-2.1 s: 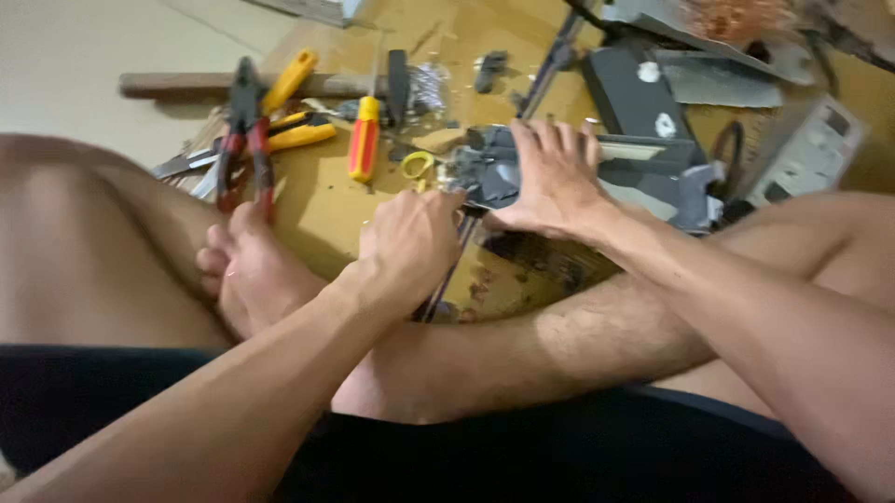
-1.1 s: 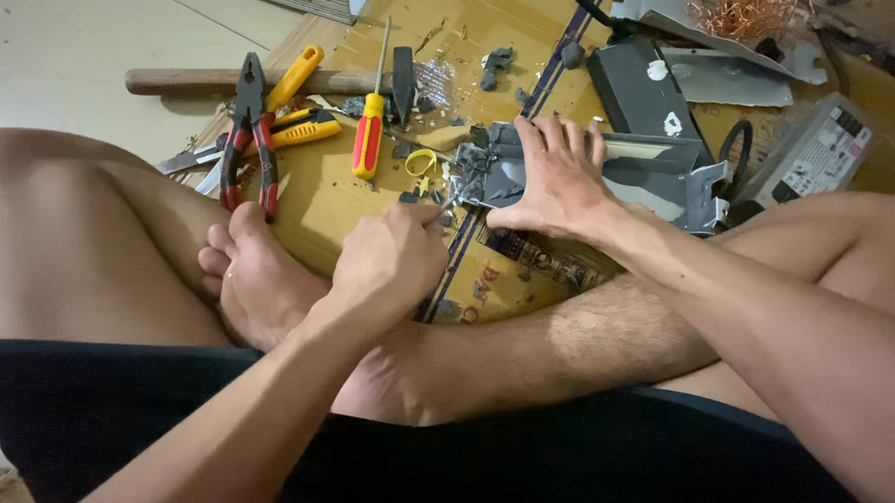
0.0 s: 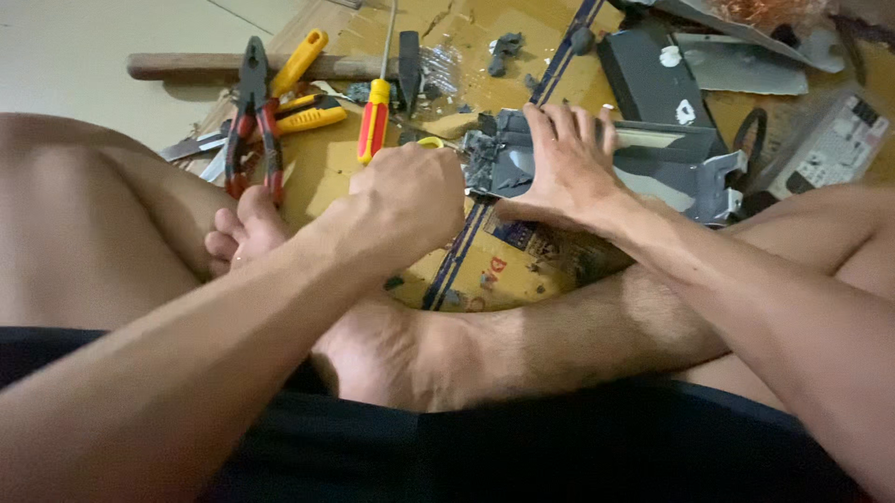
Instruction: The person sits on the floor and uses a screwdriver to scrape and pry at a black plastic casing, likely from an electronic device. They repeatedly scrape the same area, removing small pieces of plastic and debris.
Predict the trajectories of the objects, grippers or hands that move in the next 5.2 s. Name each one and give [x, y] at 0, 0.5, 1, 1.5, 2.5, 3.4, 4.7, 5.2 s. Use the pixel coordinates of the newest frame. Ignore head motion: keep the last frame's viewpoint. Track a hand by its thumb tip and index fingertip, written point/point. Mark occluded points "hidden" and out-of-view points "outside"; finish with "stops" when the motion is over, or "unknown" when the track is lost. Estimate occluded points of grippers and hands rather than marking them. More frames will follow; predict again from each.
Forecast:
left hand: [444, 181]/[442, 194] [453, 200]/[440, 203] [465, 190]/[463, 197] [448, 192]/[451, 212] [446, 198]/[443, 218] [442, 184]/[463, 205] [446, 158]/[448, 172] [457, 168]/[458, 182]
right hand: [477, 204]/[528, 108] [471, 204]/[530, 113] [489, 202]/[538, 115] [488, 204]/[518, 105] [476, 198]/[521, 107] [471, 208]/[518, 109] [491, 187]/[527, 112] [464, 204]/[520, 108]

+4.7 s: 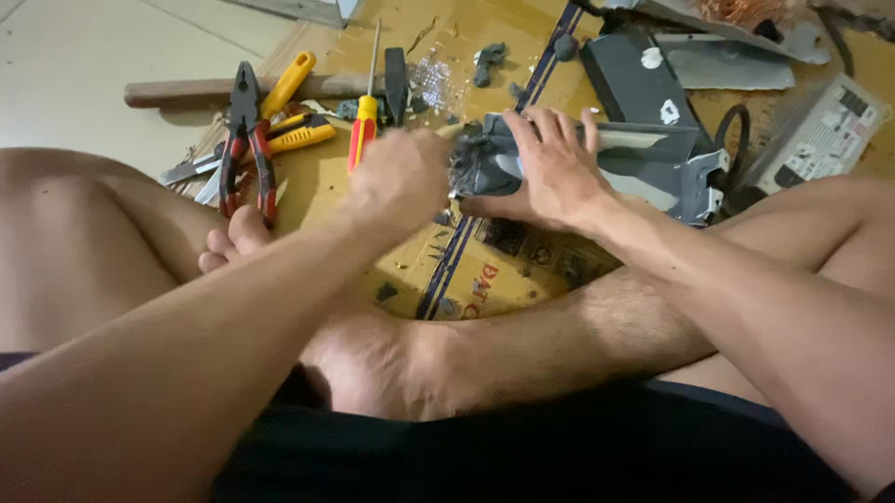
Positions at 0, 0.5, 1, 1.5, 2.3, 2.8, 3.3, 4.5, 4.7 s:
left hand: [435, 168]/[438, 180] [445, 177]/[448, 191] [428, 170]/[444, 202] [425, 188]/[420, 193] [438, 194]/[434, 199] [445, 192]/[441, 195] [435, 187]/[437, 198] [435, 196]/[445, 196] [440, 173]/[429, 178]
right hand: [480, 194]/[513, 118] [453, 212]/[505, 115] [462, 210]/[504, 109] [462, 209]/[504, 111] [457, 202]/[505, 116] [457, 204]/[510, 115] [464, 206]/[505, 114] [472, 208]/[507, 108] [536, 181]/[501, 118]

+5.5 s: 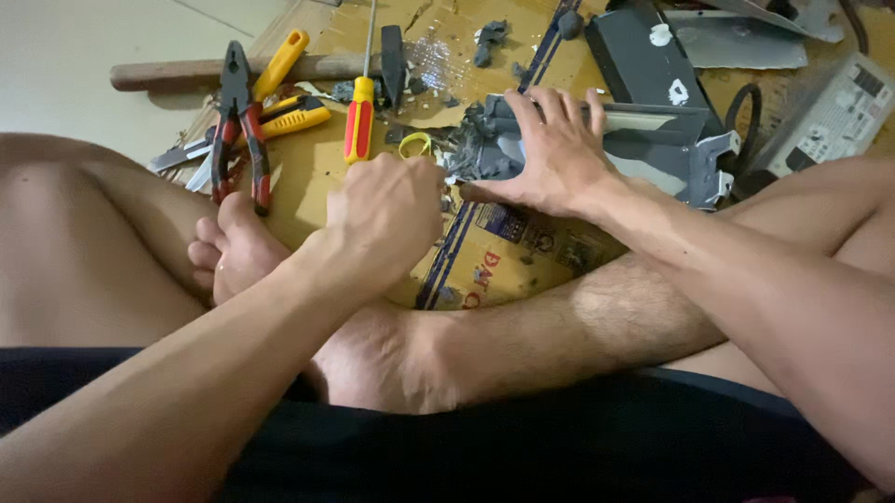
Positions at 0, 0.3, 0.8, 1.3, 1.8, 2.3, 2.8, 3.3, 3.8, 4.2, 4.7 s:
left hand: [416, 208]/[418, 211] [442, 181]/[452, 183] [398, 210]/[406, 225] [412, 223]/[431, 215] [421, 204]/[442, 203] [425, 199]/[441, 207] [421, 206]/[437, 213] [416, 205]/[437, 204] [428, 222]/[437, 205] [421, 209]/[434, 213] [413, 167]/[413, 185]

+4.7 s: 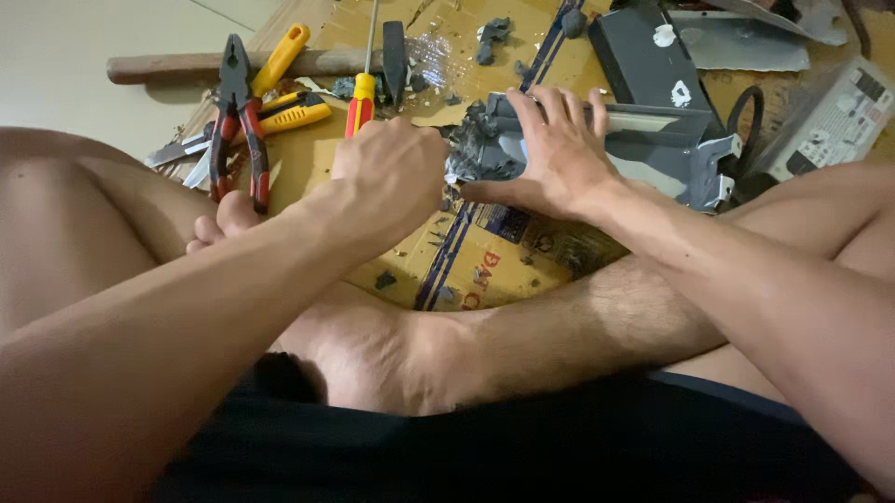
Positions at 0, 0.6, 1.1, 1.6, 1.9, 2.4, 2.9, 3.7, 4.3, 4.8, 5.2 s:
left hand: [413, 167]/[413, 185] [441, 177]/[436, 190] [452, 187]/[448, 197] [451, 162]/[452, 181] [446, 161]/[460, 170] [421, 202]/[438, 208] [442, 182]/[443, 187] [440, 180]/[445, 193] [413, 200]/[414, 229] [412, 194]/[418, 216] [415, 193]/[423, 217]

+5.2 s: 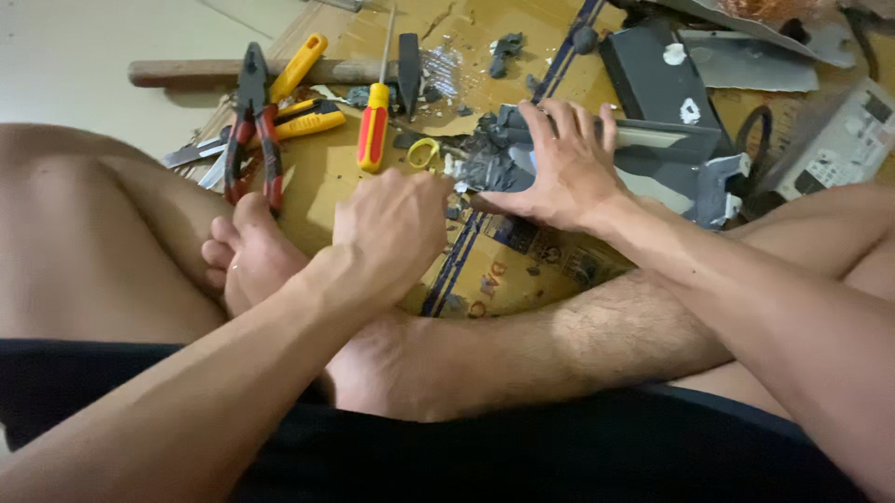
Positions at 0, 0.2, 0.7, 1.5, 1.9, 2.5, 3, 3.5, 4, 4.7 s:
dark gray open device casing: [608, 165] [608, 165] [608, 163] [609, 166] [608, 167] [613, 163] [612, 164] [612, 162] [583, 142] [583, 155]
flathead screwdriver with amber handle: hidden hidden hidden hidden hidden hidden hidden hidden [424, 161] [403, 139]
left hand: [425, 201]/[432, 226] [441, 190]/[436, 200] [430, 195]/[426, 204] [432, 193]/[430, 211] [440, 196]/[442, 210] [448, 183]/[452, 192] [462, 169]/[450, 171] [462, 147]/[473, 151] [406, 171]/[418, 166] [386, 167]/[392, 186]
right hand: [470, 201]/[521, 105] [459, 204]/[521, 106] [463, 197]/[523, 102] [464, 202]/[521, 105] [462, 202]/[523, 105] [467, 199]/[524, 107] [465, 199]/[519, 104] [464, 201]/[523, 100] [470, 223]/[495, 106] [501, 224]/[541, 114]

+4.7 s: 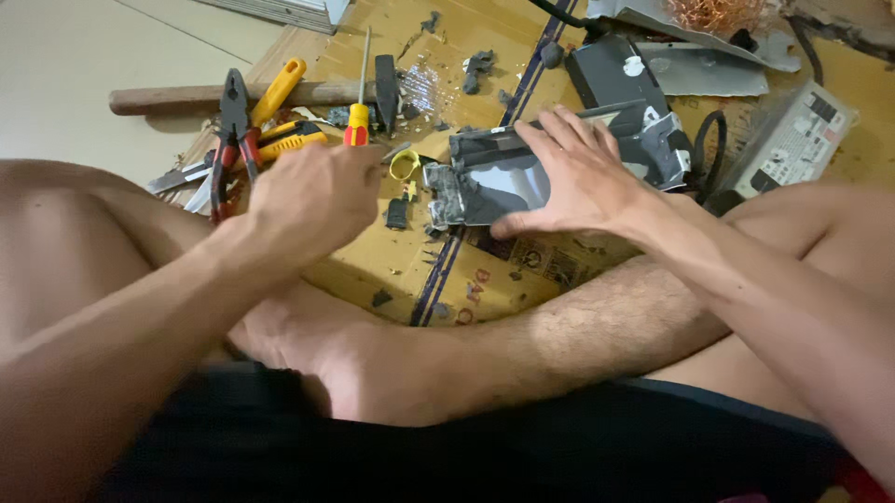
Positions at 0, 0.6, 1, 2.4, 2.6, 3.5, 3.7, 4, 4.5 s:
dark gray open device casing: [557, 166] [580, 167] [583, 164] [578, 182] [577, 183] [582, 186] stops
flathead screwdriver with amber handle: [386, 156] [398, 256] stops
yellow-handled blade tool: [275, 92] [288, 85] [292, 39] [403, 195] [408, 195] [298, 186] [294, 188] [292, 198] [299, 175]
left hand: [371, 184]/[378, 201] [299, 119]/[316, 124] [287, 96]/[267, 90] [407, 193]/[399, 199] [400, 204]/[404, 204] [439, 188]/[384, 209] [430, 197]/[378, 213] [429, 205]/[375, 230] [427, 206]/[379, 219]
right hand: [482, 233]/[517, 128] [502, 247]/[511, 124] [500, 245]/[506, 131] [478, 268]/[503, 153] [481, 267]/[501, 155] [485, 269]/[503, 159] [486, 269]/[502, 159] [488, 269]/[502, 159] [479, 273]/[502, 158]

